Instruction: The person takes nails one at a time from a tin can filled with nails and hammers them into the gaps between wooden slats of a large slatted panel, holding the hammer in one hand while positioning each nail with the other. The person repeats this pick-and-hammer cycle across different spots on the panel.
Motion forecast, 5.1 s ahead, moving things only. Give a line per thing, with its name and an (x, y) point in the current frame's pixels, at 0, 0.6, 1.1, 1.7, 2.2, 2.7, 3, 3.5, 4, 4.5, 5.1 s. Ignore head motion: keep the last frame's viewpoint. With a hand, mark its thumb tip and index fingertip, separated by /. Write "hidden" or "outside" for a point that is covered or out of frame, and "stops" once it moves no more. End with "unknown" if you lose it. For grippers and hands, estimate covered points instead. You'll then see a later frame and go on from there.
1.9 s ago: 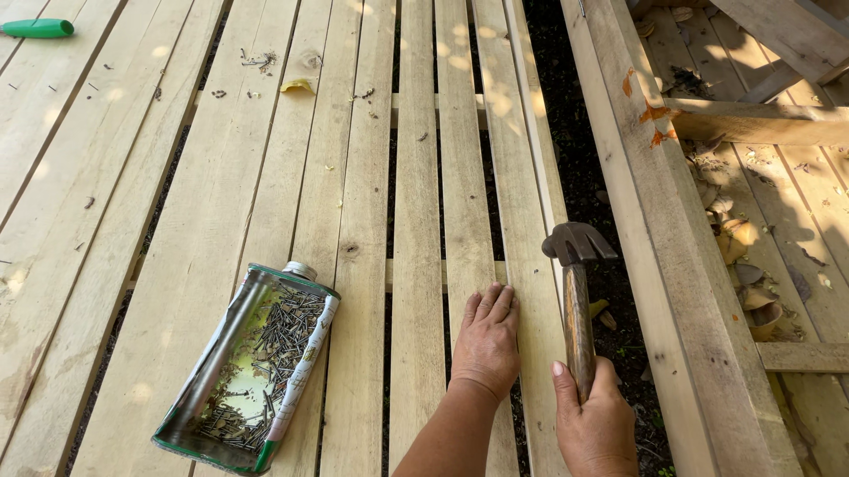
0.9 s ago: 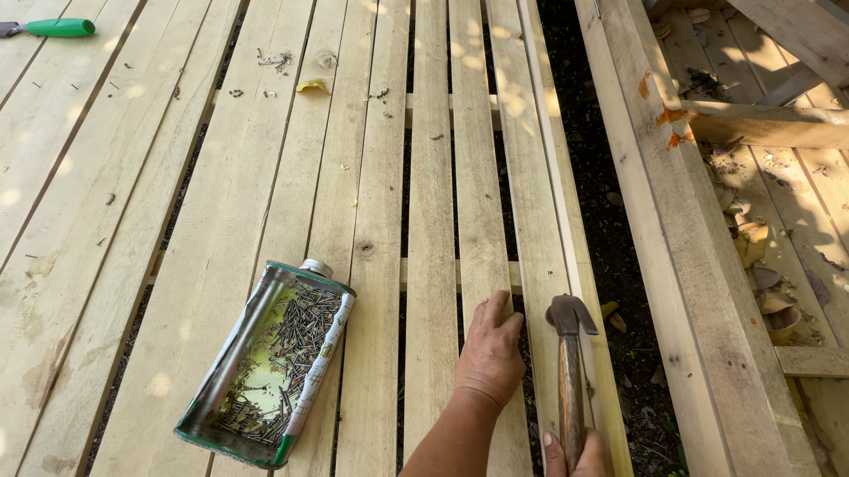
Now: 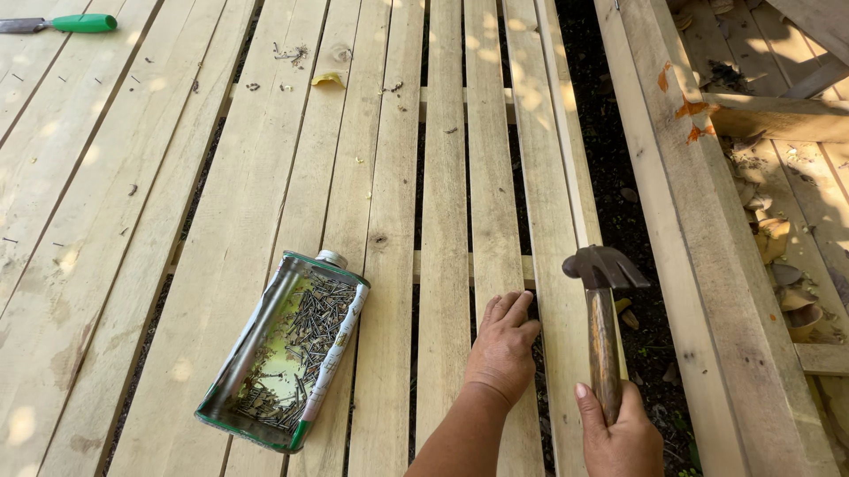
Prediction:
claw hammer with wooden handle: (601, 318) (594, 304) (511, 320) (512, 319) (514, 319) (514, 318) (515, 319) (514, 318) (533, 316) (549, 328) (544, 329)
small metal nail: hidden hidden hidden hidden hidden hidden hidden (321, 294) (445, 273) (490, 264) (492, 269)
left hand: (517, 340)/(536, 326) (511, 339)/(526, 321) (333, 316)/(347, 276) (327, 301)/(336, 294) (315, 304)/(328, 293) (327, 315)/(332, 307) (326, 303)/(332, 293) (315, 291)/(320, 288) (444, 268)/(446, 267) (491, 260)/(491, 258) (491, 264)/(493, 263)
right hand: (579, 383)/(594, 392) (570, 368)/(588, 385) (510, 385)/(531, 391) (508, 385)/(526, 392) (508, 385)/(524, 404) (505, 383)/(519, 401) (501, 378)/(517, 392) (500, 383)/(517, 401) (522, 384)/(545, 395) (539, 393)/(555, 403) (534, 403)/(547, 415)

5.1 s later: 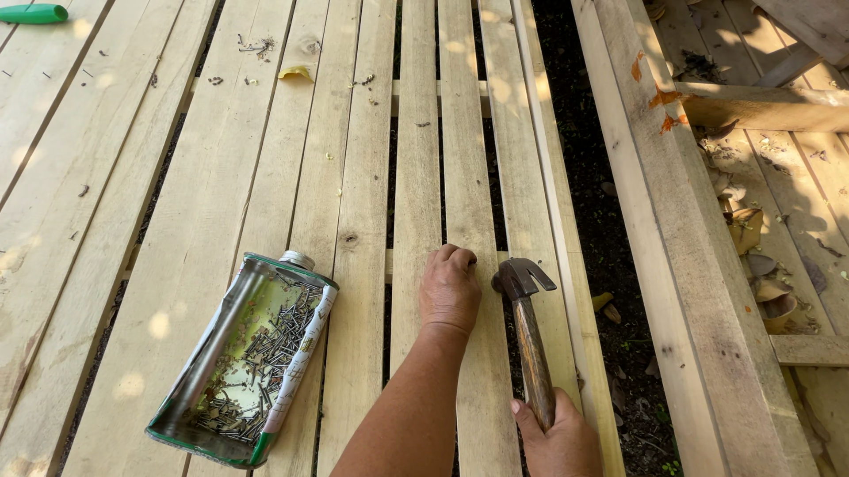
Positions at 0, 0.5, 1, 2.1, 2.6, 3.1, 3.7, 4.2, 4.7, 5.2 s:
claw hammer with wooden handle: (525, 326) (533, 286) (514, 301) (521, 283) (523, 286) (521, 299) (520, 298) (501, 296) (509, 292) (508, 292)
left hand: (471, 261)/(473, 261) (473, 265)/(476, 264) (469, 268)/(474, 264) (482, 329)/(474, 304) (483, 328)/(477, 306) (482, 327)/(478, 316) (484, 325)/(484, 314) (425, 311)/(443, 300) (316, 333)/(335, 307) (316, 298)/(318, 290)
right hand: (517, 402)/(530, 414) (514, 363)/(533, 376) (512, 376)/(534, 390) (519, 363)/(541, 379) (512, 362)/(529, 367) (513, 367)/(529, 377) (515, 367)/(534, 376) (498, 364)/(516, 379) (508, 360)/(524, 376) (506, 360)/(523, 378)

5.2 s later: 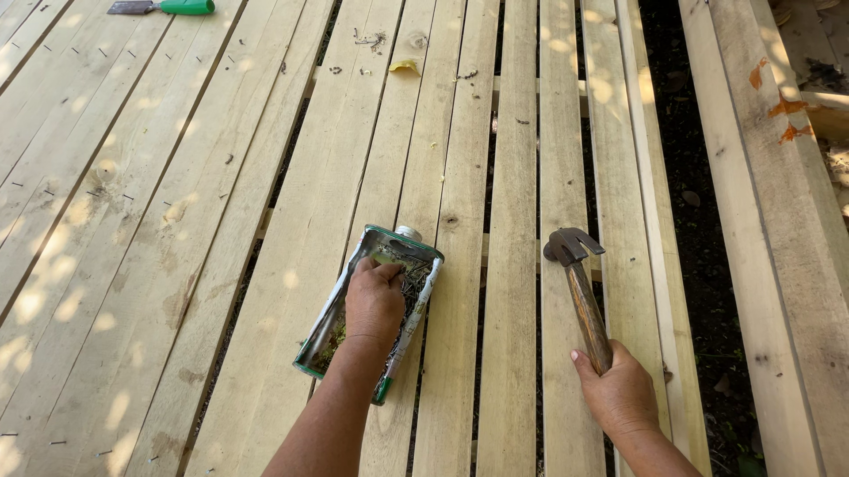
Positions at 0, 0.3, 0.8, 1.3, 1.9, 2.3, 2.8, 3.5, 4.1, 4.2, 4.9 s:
claw hammer with wooden handle: (581, 289) (582, 289) (580, 289) (576, 292) (555, 299) (556, 272) (543, 277) (540, 282) (530, 277) (544, 281) (546, 273)
small metal nail: hidden hidden (397, 252) (500, 245) (503, 245) (505, 248) (501, 247) hidden hidden hidden hidden
left hand: (401, 273)/(402, 266) (398, 274)/(408, 262) (395, 250)/(394, 249) (503, 240)/(503, 238) (502, 244)/(503, 245) (507, 250)/(504, 247) (501, 249)/(501, 245) (517, 313)/(504, 292) (523, 326)/(508, 293) (521, 315)/(509, 291) (519, 311)/(509, 295)
right hand: (573, 354)/(588, 374) (573, 354)/(588, 374) (572, 355)/(586, 372) (564, 359)/(580, 379) (556, 370)/(579, 381) (546, 343)/(565, 358) (543, 347)/(565, 360) (539, 346)/(560, 355) (535, 348)/(552, 358) (538, 345)/(554, 354) (539, 339)/(558, 357)

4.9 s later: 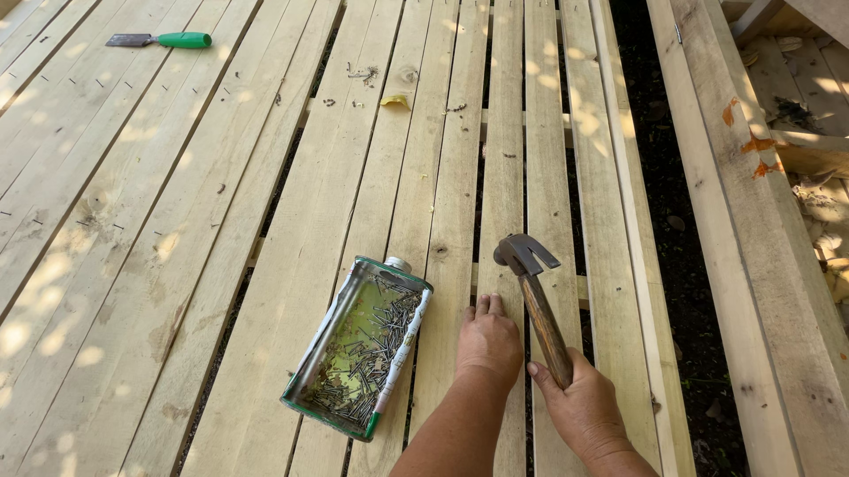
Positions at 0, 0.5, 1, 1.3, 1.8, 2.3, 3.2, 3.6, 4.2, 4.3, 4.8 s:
claw hammer with wooden handle: (536, 298) (528, 310) (514, 316) (504, 306) (507, 310) (506, 310) (508, 297) (506, 296) (506, 271) (505, 274) (493, 287)
cut-open tin can of nails: (358, 347) (358, 347) (358, 347) (364, 346) (304, 332) (299, 337) stops
small metal nail: hidden hidden hidden hidden hidden (317, 293) (449, 262) stops
left hand: (510, 337)/(500, 320) (507, 329)/(500, 315) (385, 329)/(398, 293) (399, 323)/(407, 306) (318, 302)/(323, 294) (318, 293)/(323, 287) (449, 259)/(451, 257) (449, 259)/(451, 259) (452, 266)/(452, 265) stops
right hand: (530, 366)/(550, 384) (528, 379)/(549, 397) (509, 382)/(529, 401) (498, 372)/(521, 394) (501, 375)/(520, 389) (499, 376)/(517, 390) (506, 363)/(527, 379) (506, 364)/(528, 376) (498, 339)/(523, 358) (499, 343)/(522, 363) (497, 355)/(519, 363)

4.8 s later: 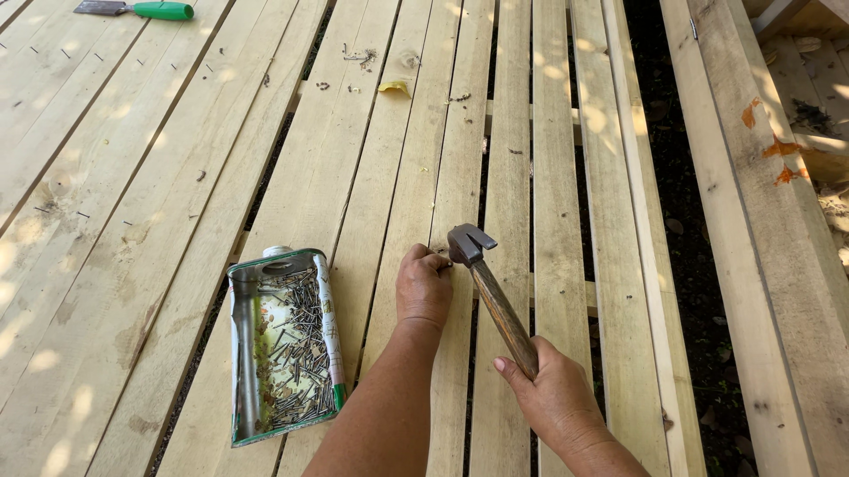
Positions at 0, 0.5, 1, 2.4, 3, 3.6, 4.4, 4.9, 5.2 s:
cut-open tin can of nails: (284, 344) (284, 344) (284, 344) (284, 344) (284, 344) (284, 344) (284, 344) (274, 343) (181, 345)
left hand: (447, 269)/(449, 266) (444, 283)/(440, 264) (477, 337)/(462, 322) (474, 345)/(462, 315) (473, 340)/(466, 316) (472, 332)/(462, 300) (326, 321)/(335, 293) (331, 326)/(331, 317) (254, 296)/(255, 288)

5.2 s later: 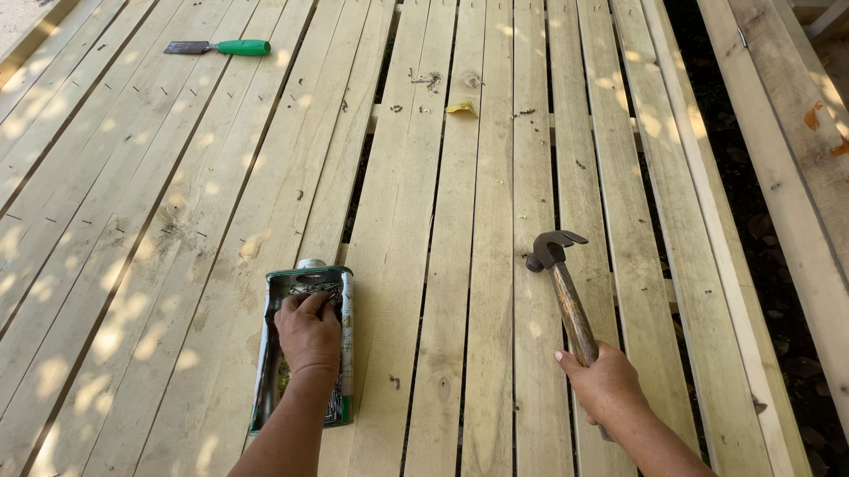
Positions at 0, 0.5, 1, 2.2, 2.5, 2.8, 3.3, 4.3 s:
claw hammer with wooden handle: (568, 294) (567, 293) (567, 292) (562, 287) (562, 286) (560, 285) (550, 290) (542, 293)
small metal nail: hidden hidden hidden (305, 288) (340, 256) (449, 251) (478, 265) (484, 266)
left hand: (334, 303)/(333, 296) (323, 311)/(323, 302) (332, 313)/(328, 307) (305, 296)/(304, 283) (343, 258)/(342, 250) (449, 252)/(452, 246) (479, 266)/(481, 264) (484, 266)/(486, 265)

